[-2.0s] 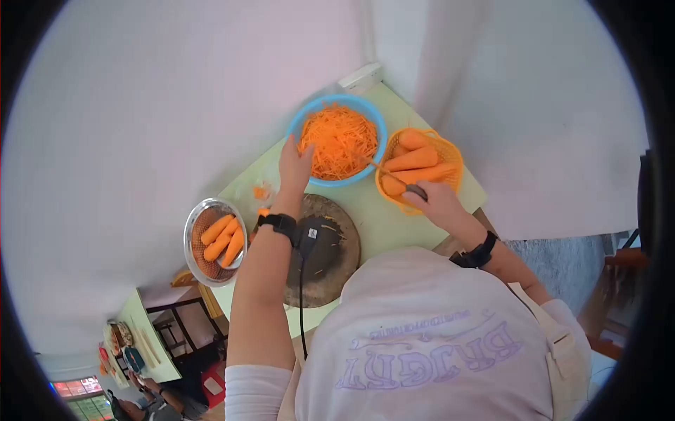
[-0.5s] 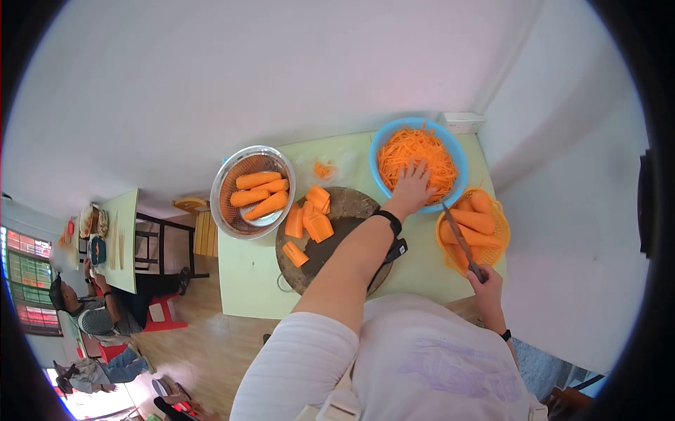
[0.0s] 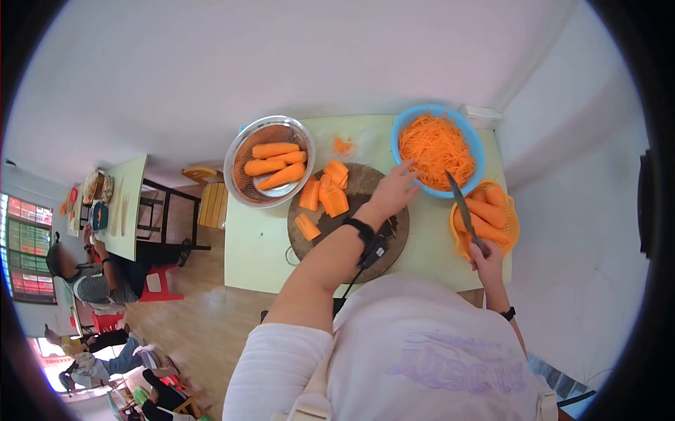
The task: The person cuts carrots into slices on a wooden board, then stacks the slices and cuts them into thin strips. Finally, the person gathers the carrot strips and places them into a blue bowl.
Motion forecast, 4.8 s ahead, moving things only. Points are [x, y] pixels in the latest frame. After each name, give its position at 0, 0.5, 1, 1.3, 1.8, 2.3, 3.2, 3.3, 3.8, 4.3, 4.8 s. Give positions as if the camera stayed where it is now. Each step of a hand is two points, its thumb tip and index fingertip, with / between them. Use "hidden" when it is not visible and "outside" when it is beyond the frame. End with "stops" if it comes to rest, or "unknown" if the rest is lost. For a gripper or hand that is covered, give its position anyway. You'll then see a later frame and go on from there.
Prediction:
dark kitchen knife: [464, 210] [390, 217] [387, 215] [387, 212] [396, 208] [397, 207] [396, 208] [392, 211] [389, 221] [392, 219] [384, 224]
stack of carrot slices: [335, 203] [335, 203] [335, 203] [336, 202] [343, 210] [370, 223] [361, 243] [362, 241] [364, 233] [371, 226] [368, 228]
left hand: [418, 187]/[419, 176] [333, 213]/[321, 194] [331, 212]/[319, 191] [331, 212]/[319, 189] [337, 214]/[340, 208] [363, 221]/[365, 217] [356, 229]/[355, 227] [358, 242]/[355, 221] [366, 249]/[353, 221] [371, 236]/[363, 212] [366, 242]/[366, 230]
right hand: [471, 245]/[472, 247] [398, 232]/[407, 236] [397, 233]/[406, 241] [398, 232]/[407, 240] [407, 225]/[411, 235] [410, 221]/[414, 231] [408, 224]/[412, 234] [406, 229]/[413, 237] [402, 244]/[410, 252] [406, 240]/[410, 251] [397, 244]/[408, 251]

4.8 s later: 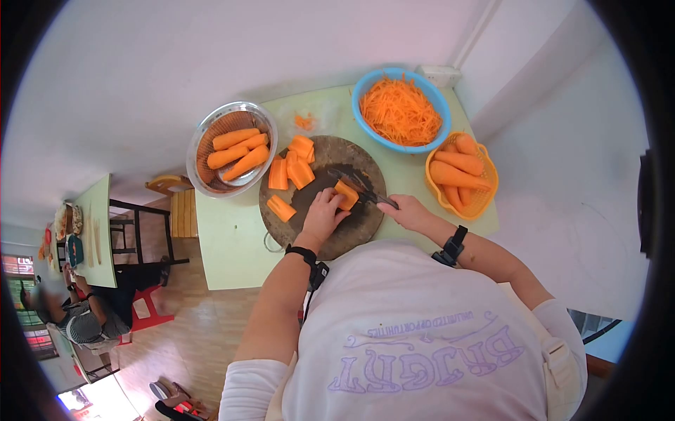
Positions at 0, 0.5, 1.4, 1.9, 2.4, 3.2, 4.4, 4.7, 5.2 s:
left hand: [345, 211]/[343, 199] [343, 191]/[342, 188] stops

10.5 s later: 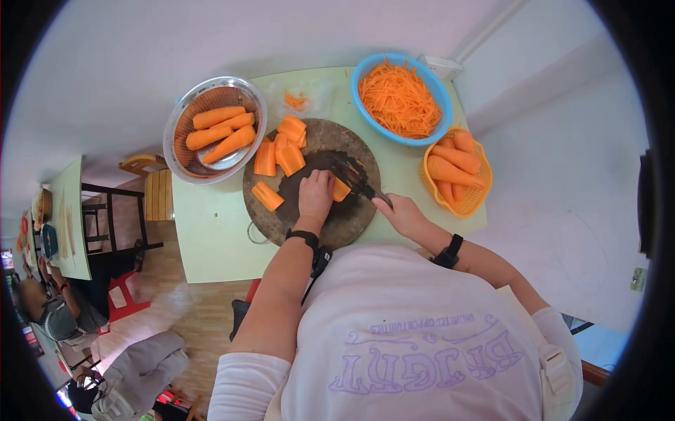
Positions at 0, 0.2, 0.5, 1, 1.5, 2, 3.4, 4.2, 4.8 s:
right hand: [375, 201]/[386, 209] [373, 205]/[385, 212] [371, 206]/[384, 213] [375, 201]/[387, 211] [374, 206]/[386, 214] [366, 202]/[379, 210] [371, 204]/[383, 214] [369, 207]/[381, 212] [359, 203]/[374, 208]

